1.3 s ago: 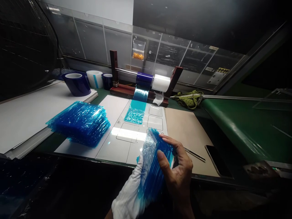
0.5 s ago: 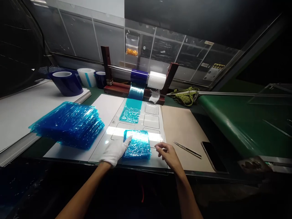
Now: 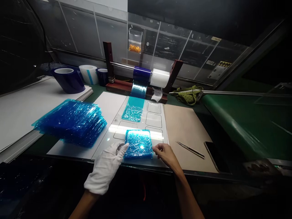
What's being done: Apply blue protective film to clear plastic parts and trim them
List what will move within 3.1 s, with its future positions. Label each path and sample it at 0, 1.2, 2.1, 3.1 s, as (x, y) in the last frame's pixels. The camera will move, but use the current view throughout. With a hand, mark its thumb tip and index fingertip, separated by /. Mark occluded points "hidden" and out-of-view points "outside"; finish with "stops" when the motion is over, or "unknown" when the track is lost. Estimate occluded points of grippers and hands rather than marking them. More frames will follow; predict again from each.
left hand: (128, 146)/(127, 147) (118, 153)/(119, 155) (117, 152)/(118, 157) unknown
right hand: (153, 147)/(155, 154) (139, 156)/(138, 142) (133, 155)/(126, 136) (134, 149)/(129, 125)

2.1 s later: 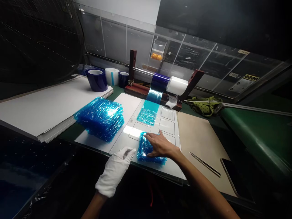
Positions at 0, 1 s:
right hand: (148, 157)/(142, 137) (152, 151)/(146, 127)

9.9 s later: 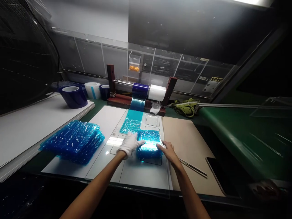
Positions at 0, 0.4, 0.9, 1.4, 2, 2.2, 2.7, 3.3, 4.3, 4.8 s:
blue film-covered plastic sheet: hidden hidden (79, 133) (76, 128) (101, 137) (143, 136) (151, 139) hidden hidden hidden
thin bunch of blue film-covered plastic parts: hidden hidden hidden hidden hidden hidden hidden (67, 137) (105, 163) (108, 161)
right hand: (158, 143)/(161, 140) (123, 132)/(122, 133) (96, 124)/(100, 121) (89, 118)/(92, 117) (110, 126)/(114, 125) (144, 126)/(146, 126) (156, 127)/(156, 126) (94, 126)/(97, 124) (115, 161)/(118, 145) (115, 175)/(129, 147)

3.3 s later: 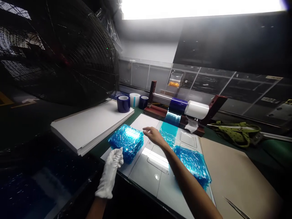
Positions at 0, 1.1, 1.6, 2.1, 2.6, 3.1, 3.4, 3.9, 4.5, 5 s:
thin bunch of blue film-covered plastic parts: (127, 136) (151, 169) (154, 168) (156, 178) (156, 171) (154, 164) stops
right hand: (142, 132)/(143, 130) (160, 171)/(162, 156) (160, 186)/(172, 162) (158, 189)/(167, 163) (173, 184)/(176, 169) (169, 176)/(171, 163) (169, 177)/(171, 165) (167, 177)/(169, 165) (168, 178)/(172, 164) (170, 171)/(169, 172)

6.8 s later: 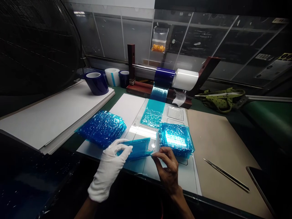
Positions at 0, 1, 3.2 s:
left hand: (133, 146)/(131, 154) (145, 140)/(141, 147) (129, 159)/(129, 149)
right hand: (156, 155)/(152, 157) (154, 152)/(152, 154) (150, 154)/(150, 149)

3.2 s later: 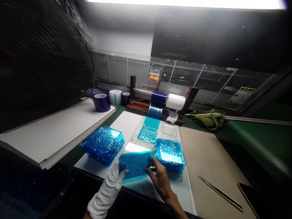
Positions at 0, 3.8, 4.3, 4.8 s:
thick stack of blue film-covered plastic parts: (170, 155) (177, 170) hidden hidden
right hand: (146, 166)/(147, 161) (193, 210)/(188, 159) unknown

